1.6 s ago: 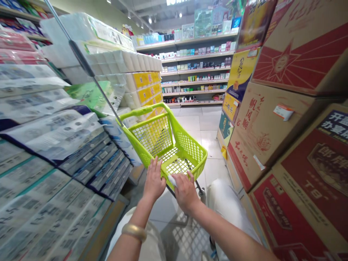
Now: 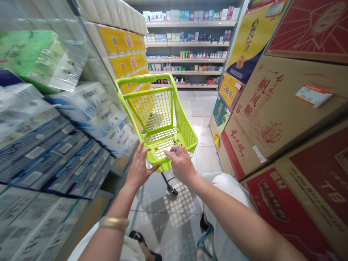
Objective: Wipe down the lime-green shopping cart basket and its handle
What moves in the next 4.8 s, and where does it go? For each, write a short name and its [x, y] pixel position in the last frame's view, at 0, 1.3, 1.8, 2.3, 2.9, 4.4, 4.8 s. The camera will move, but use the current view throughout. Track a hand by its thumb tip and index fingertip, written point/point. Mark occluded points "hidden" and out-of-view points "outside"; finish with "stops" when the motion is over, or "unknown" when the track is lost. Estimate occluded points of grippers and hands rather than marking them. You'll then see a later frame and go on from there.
lime-green shopping cart: [160, 127] [161, 132] [153, 138] [153, 142] [154, 150] [157, 153] [155, 154]
white wipe: [168, 152] [191, 147] [173, 167] [163, 181] [165, 189] [187, 185] [195, 180]
left hand: [159, 164]/[152, 150] [161, 169]/[154, 157] [151, 179]/[146, 166] [151, 187]/[145, 173] [152, 195]/[145, 179] [159, 203]/[149, 184] [156, 207]/[148, 187]
right hand: [172, 159]/[162, 153] [193, 153]/[185, 145] [183, 171]/[171, 164] [174, 185]/[160, 176] [176, 192]/[161, 188] [193, 192]/[184, 180] [202, 185]/[192, 176]

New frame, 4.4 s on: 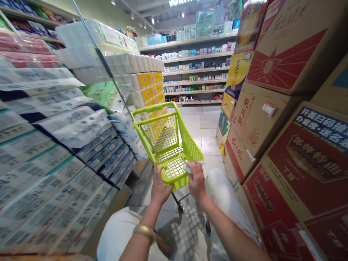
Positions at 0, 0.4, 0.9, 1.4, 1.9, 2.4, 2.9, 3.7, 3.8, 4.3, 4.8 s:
lime-green shopping cart: [169, 148] [168, 148] [168, 149] [169, 149] [168, 150] [169, 149] [168, 149] [169, 149] [169, 149] [168, 149] [170, 155]
white wipe: [188, 169] [194, 166] [168, 185] [178, 177] [198, 163] [172, 183] [173, 181] [172, 187] [174, 188] [180, 186] [168, 199]
left hand: [169, 183]/[164, 168] [167, 185]/[163, 169] [169, 183]/[162, 170] [169, 183]/[163, 170] [169, 185]/[163, 171] [169, 184]/[163, 171] [169, 183]/[164, 170] [170, 184]/[163, 170] [169, 185]/[163, 171] [169, 186]/[163, 171] [169, 193]/[165, 178]
right hand: [192, 174]/[185, 165] [198, 170]/[191, 163] [175, 187]/[166, 181] [182, 182]/[177, 173] [201, 168]/[195, 161] [179, 186]/[171, 178] [178, 186]/[173, 177] [179, 189]/[171, 188] [181, 189]/[172, 190] [185, 187]/[178, 183] [173, 199]/[169, 195]

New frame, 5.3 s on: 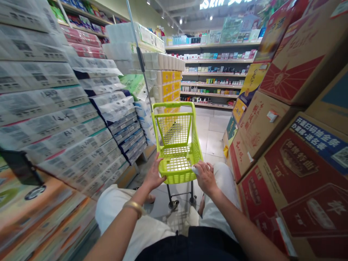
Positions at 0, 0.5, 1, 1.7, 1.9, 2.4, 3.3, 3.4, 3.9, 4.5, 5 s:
lime-green shopping cart: [176, 146] [169, 149] [165, 151] [164, 154] stops
white wipe: [195, 170] [184, 173] [183, 161] [183, 174] [185, 171] [184, 177] [184, 165] [185, 156] [184, 169] [184, 179] [182, 174]
left hand: [164, 176]/[164, 160] [178, 183]/[177, 176] [183, 190]/[175, 189] [183, 192]/[176, 191] stops
right hand: [198, 171]/[193, 168] [184, 178]/[185, 167] [183, 162]/[179, 159] [184, 173]/[180, 168] [184, 171]/[180, 167] [184, 176]/[180, 171] [182, 166]/[180, 162] [184, 156]/[182, 153] [181, 169]/[179, 164] [182, 179]/[179, 173] [183, 177]/[180, 166]

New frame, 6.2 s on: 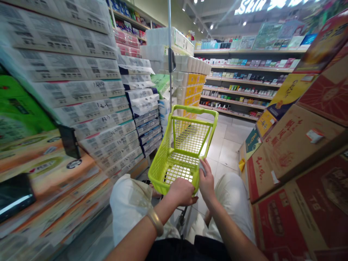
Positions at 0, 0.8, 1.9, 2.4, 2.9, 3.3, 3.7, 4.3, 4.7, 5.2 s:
lime-green shopping cart: [183, 153] [183, 153] [181, 154] [182, 154] [188, 150] [190, 149] [193, 147] [196, 144] stops
white wipe: [201, 165] [201, 174] [204, 157] [207, 155] [207, 151] [222, 143] [206, 151] [204, 152] [219, 152] [228, 149]
left hand: [197, 199]/[190, 194] [197, 200]/[190, 194] [195, 202]/[187, 198] [184, 210]/[177, 204] [179, 183]/[180, 180] [191, 170]/[189, 165] [191, 167]/[190, 168] [189, 163]/[189, 164] [193, 161]/[190, 166] [193, 161]/[191, 166]
right hand: [200, 169]/[199, 161] [199, 176]/[199, 166] [203, 157]/[202, 152] [202, 170]/[194, 165] [205, 163]/[196, 154] [221, 151]/[215, 142] [202, 162]/[195, 156] [199, 163]/[193, 156] [219, 155]/[216, 146] [226, 153]/[220, 149]

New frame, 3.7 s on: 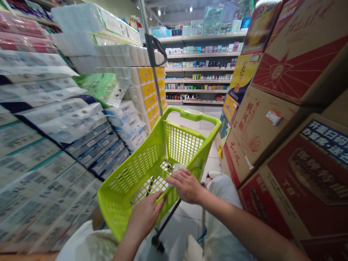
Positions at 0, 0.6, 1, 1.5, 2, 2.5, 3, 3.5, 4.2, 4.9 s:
lime-green shopping cart: [160, 167] [163, 162] [164, 160] [163, 161] [164, 161] [162, 161] [162, 162] [162, 158] [159, 158] [158, 156]
white wipe: [177, 169] [174, 171] [192, 164] [202, 155] [197, 160] [182, 158] [183, 154] [201, 135] [193, 143] [218, 130]
left hand: [163, 197]/[165, 194] [160, 192]/[162, 190] [163, 189]/[163, 194] [163, 190]/[164, 194] [163, 191]/[162, 196] [163, 192]/[163, 194] [162, 191]/[161, 192] [155, 188]/[155, 187] [141, 176]/[143, 178] [135, 171]/[139, 168]
right hand: [175, 186]/[164, 182] [170, 189]/[159, 186] [193, 167]/[188, 158] [200, 161]/[193, 158] [198, 162]/[191, 159] [177, 177]/[171, 173] [182, 169]/[174, 165] [202, 137]/[198, 135] [183, 155]/[180, 149] [218, 131]/[212, 128]

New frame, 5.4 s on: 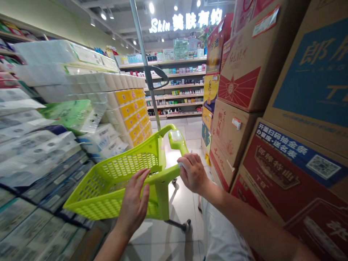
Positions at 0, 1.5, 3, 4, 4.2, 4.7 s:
lime-green shopping cart: [133, 181] [122, 187] [117, 192] [119, 190] [119, 191] [119, 194]
white wipe: [181, 166] [151, 171] [159, 192] [158, 159] [160, 151] [154, 163]
left hand: [147, 185]/[150, 171] [136, 206]/[135, 230] [136, 211]/[134, 236] [136, 213]/[133, 241] [133, 216]/[130, 244] [129, 226]/[123, 256]
right hand: [182, 167]/[176, 163] [153, 168]/[143, 175] [156, 223]/[136, 229] [150, 172]/[143, 179] [159, 151]/[154, 157] [153, 160]/[149, 168]

